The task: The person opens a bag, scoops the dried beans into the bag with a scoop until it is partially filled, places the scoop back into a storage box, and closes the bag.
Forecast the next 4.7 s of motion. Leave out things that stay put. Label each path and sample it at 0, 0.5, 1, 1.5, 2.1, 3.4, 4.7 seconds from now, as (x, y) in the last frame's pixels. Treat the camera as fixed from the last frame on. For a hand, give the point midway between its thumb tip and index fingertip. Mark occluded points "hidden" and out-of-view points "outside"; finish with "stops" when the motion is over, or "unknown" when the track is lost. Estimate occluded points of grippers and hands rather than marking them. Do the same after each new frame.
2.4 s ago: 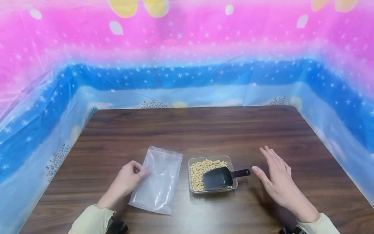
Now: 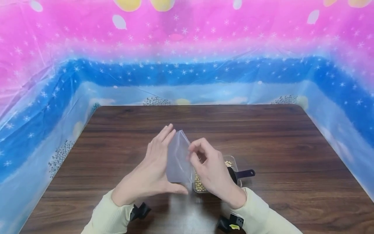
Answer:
clear plastic zip bag: (179, 161) (174, 154) (176, 152) (180, 154) (169, 158) (169, 163) (175, 162)
black plastic scoop: (235, 175) (235, 175) (235, 175) (235, 175) (235, 175) (244, 169) (242, 149)
left hand: (179, 159) (177, 149) (177, 148) (181, 151) (172, 148) (171, 154) (178, 152)
right hand: (187, 151) (172, 166) (170, 173) (173, 174) (210, 142) (253, 156) (257, 144)

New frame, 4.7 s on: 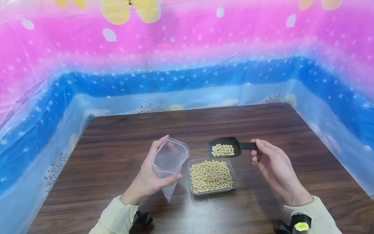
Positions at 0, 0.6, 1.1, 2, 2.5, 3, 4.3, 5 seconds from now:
black plastic scoop: (230, 147) (195, 146) (196, 146) (232, 159) (234, 170) (226, 172) (223, 146) (198, 145)
right hand: (247, 142) (216, 137) (216, 135) (247, 145) (246, 157) (238, 162) (242, 141) (219, 134)

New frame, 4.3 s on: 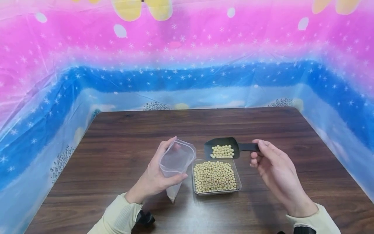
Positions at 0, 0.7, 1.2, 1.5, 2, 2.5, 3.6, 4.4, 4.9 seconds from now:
black plastic scoop: (228, 148) (203, 144) (205, 145) (233, 154) (237, 173) (231, 174) (233, 163) (210, 147) (206, 147)
right hand: (248, 142) (225, 135) (228, 134) (249, 139) (244, 160) (243, 163) (250, 156) (233, 139) (230, 138)

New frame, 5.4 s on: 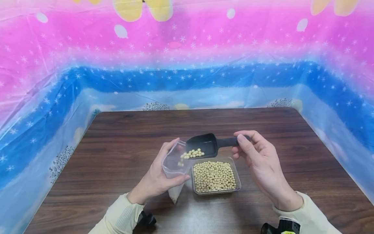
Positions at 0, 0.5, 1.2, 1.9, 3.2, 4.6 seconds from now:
black plastic scoop: (207, 145) (220, 144) (234, 171) (227, 174) (219, 145) (225, 143)
right hand: (231, 136) (244, 136) (242, 157) (239, 164) (240, 139) (248, 136)

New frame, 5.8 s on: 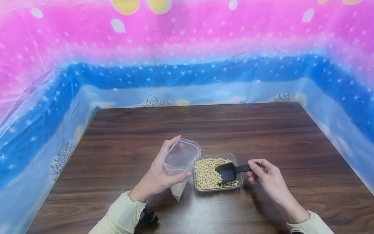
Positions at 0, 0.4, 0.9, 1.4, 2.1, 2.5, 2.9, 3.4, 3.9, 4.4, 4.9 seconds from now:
black plastic scoop: (231, 172) (229, 172) (234, 161) (225, 144) (205, 146) (208, 149) (236, 145) (235, 169) (227, 171) (231, 165) (232, 141)
right hand: (242, 160) (240, 164) (250, 155) (246, 138) (228, 139) (229, 143) (254, 138) (243, 157) (240, 163) (247, 159) (253, 136)

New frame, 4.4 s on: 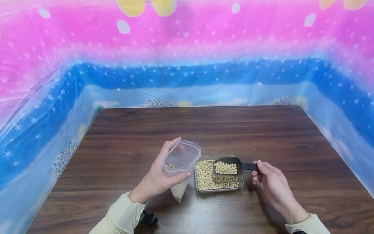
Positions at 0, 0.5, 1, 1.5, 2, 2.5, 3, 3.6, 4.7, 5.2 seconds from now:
black plastic scoop: (233, 166) (233, 142) (210, 139) (208, 142) (232, 144) (235, 169) (231, 171) (230, 168) (221, 140) (209, 140)
right hand: (248, 160) (255, 138) (234, 130) (232, 132) (245, 136) (241, 155) (243, 158) (244, 159) (246, 135) (236, 132)

